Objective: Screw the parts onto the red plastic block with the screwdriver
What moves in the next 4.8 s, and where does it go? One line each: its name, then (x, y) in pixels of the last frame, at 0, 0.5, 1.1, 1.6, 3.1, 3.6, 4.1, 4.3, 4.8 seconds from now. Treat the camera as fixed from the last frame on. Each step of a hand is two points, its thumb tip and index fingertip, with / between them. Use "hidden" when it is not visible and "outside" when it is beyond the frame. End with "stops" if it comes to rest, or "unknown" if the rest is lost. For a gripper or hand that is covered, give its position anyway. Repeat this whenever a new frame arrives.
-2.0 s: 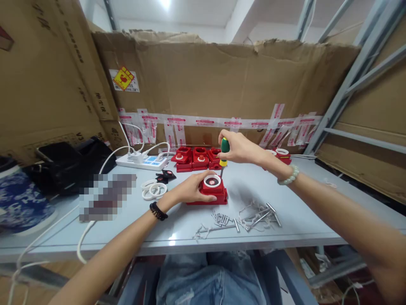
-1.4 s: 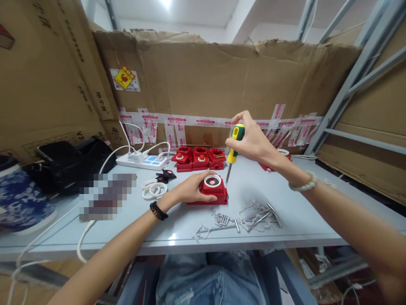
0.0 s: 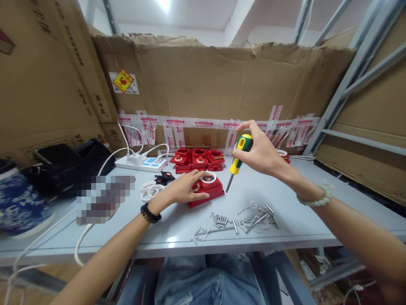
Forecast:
yellow and green screwdriver: (237, 161) (227, 163) (220, 162) (221, 163) (219, 166) stops
left hand: (208, 195)/(211, 177) (206, 181)/(202, 167) (207, 196)/(210, 168) (211, 196)/(210, 169) stops
right hand: (236, 152)/(238, 134) (226, 155)/(226, 139) (219, 155)/(220, 142) (215, 154)/(222, 149) (215, 165)/(214, 157) (216, 165)/(215, 158) (217, 156)/(214, 153) (210, 160)/(209, 146) (216, 165)/(213, 154)

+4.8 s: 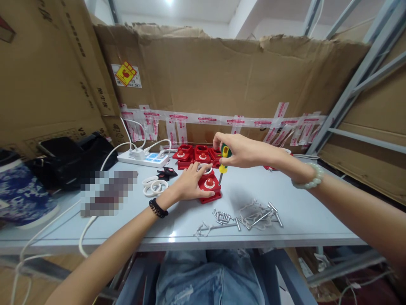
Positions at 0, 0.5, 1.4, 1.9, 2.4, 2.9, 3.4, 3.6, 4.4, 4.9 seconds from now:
yellow and green screwdriver: (224, 164) (224, 162) (223, 162) (224, 163) (222, 161) (249, 179) (247, 192) (245, 190) (252, 186) (233, 161)
left hand: (213, 194)/(213, 166) (213, 194)/(213, 166) (213, 195)/(213, 166) (213, 194)/(213, 166) (213, 194)/(213, 166) (213, 195)/(212, 167) (212, 194)/(212, 166) (212, 194)/(212, 166) (208, 201)/(209, 166) (214, 195)/(210, 171)
right hand: (220, 162)/(217, 151) (221, 151)/(221, 149) (220, 152)/(220, 148) (224, 155)/(219, 144) (219, 155)/(217, 143) (217, 165)/(227, 170) (218, 184)/(225, 187) (218, 183)/(221, 184) (220, 170)/(228, 175) (228, 130)/(233, 146)

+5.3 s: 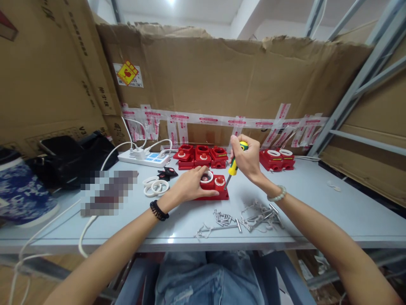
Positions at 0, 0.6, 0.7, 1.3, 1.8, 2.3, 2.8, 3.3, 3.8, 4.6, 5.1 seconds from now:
right hand: (232, 135)/(236, 149) (232, 136)/(235, 151) (231, 137)/(233, 151) (225, 151)/(231, 156) (227, 155)/(238, 157) (227, 157)/(222, 151) (228, 159)/(220, 152) (227, 157)/(230, 152) (230, 152)/(232, 148) (229, 152)/(230, 144) (229, 157)/(226, 148)

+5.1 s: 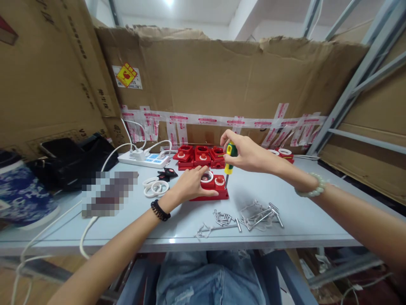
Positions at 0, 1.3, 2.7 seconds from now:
yellow and green screwdriver: (230, 164) (259, 195) (251, 183)
red block top with white rings: (211, 182) (211, 182) (215, 161)
left hand: (218, 193)/(210, 173) (217, 193)/(209, 172) (219, 170)/(213, 150)
right hand: (228, 157)/(224, 148) (223, 185)/(230, 191) (229, 154)/(233, 163)

